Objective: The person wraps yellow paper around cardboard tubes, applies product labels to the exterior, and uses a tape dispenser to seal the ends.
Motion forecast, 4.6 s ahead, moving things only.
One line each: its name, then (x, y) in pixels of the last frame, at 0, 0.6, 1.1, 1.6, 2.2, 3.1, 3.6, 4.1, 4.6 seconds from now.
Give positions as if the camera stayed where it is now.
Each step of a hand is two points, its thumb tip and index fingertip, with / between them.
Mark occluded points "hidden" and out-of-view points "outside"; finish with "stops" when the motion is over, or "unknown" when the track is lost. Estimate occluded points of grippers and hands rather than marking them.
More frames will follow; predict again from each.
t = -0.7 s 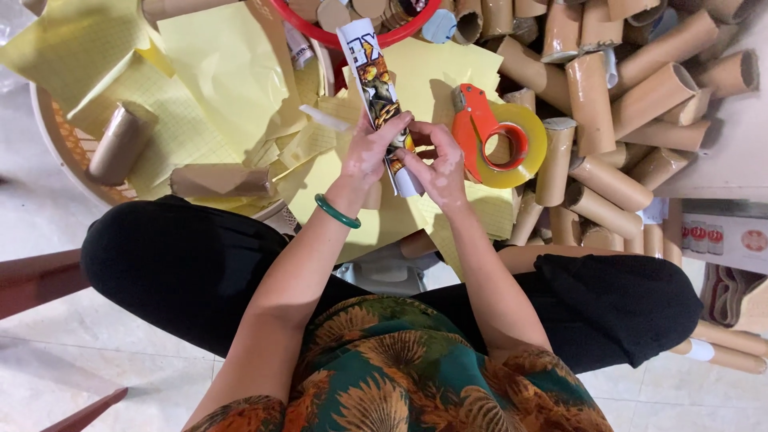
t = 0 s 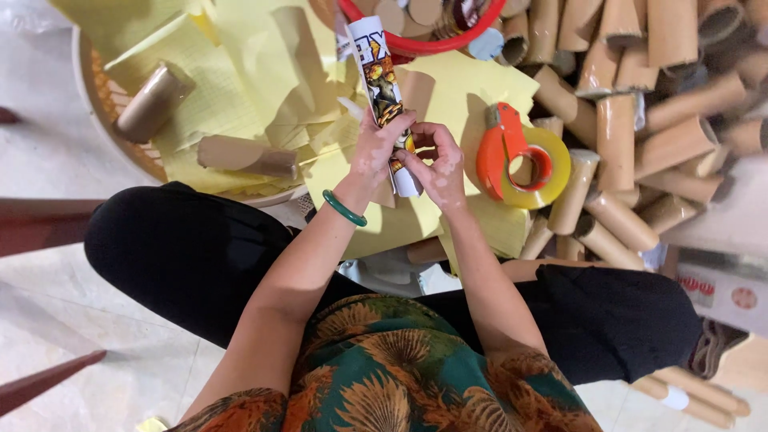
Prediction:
tube with colorful printed label: (385, 107) (285, 107) (226, 126) (260, 111) (286, 37) (454, 138) (517, 127) (501, 138) (488, 144)
large folded yellow paper sheet: (198, 96) (198, 96) (181, 73) (360, 14) (553, 93) (550, 105) (628, 151) (597, 154) (551, 143)
left hand: (410, 117)/(395, 101) (328, 110)/(259, 105) (234, 110)/(227, 109) (262, 95)/(264, 93) (323, 60)/(267, 16) (467, 139)/(483, 120) (526, 156)/(544, 104) (511, 165)/(520, 122) (503, 169)/(524, 128)
right hand: (401, 154)/(414, 131) (309, 108)/(285, 106) (300, 108)/(286, 107) (432, 59)/(432, 59) (536, 194)/(504, 172) (601, 160)/(579, 104) (753, 169)/outside (617, 147)/(606, 121) (577, 149)/(595, 120)

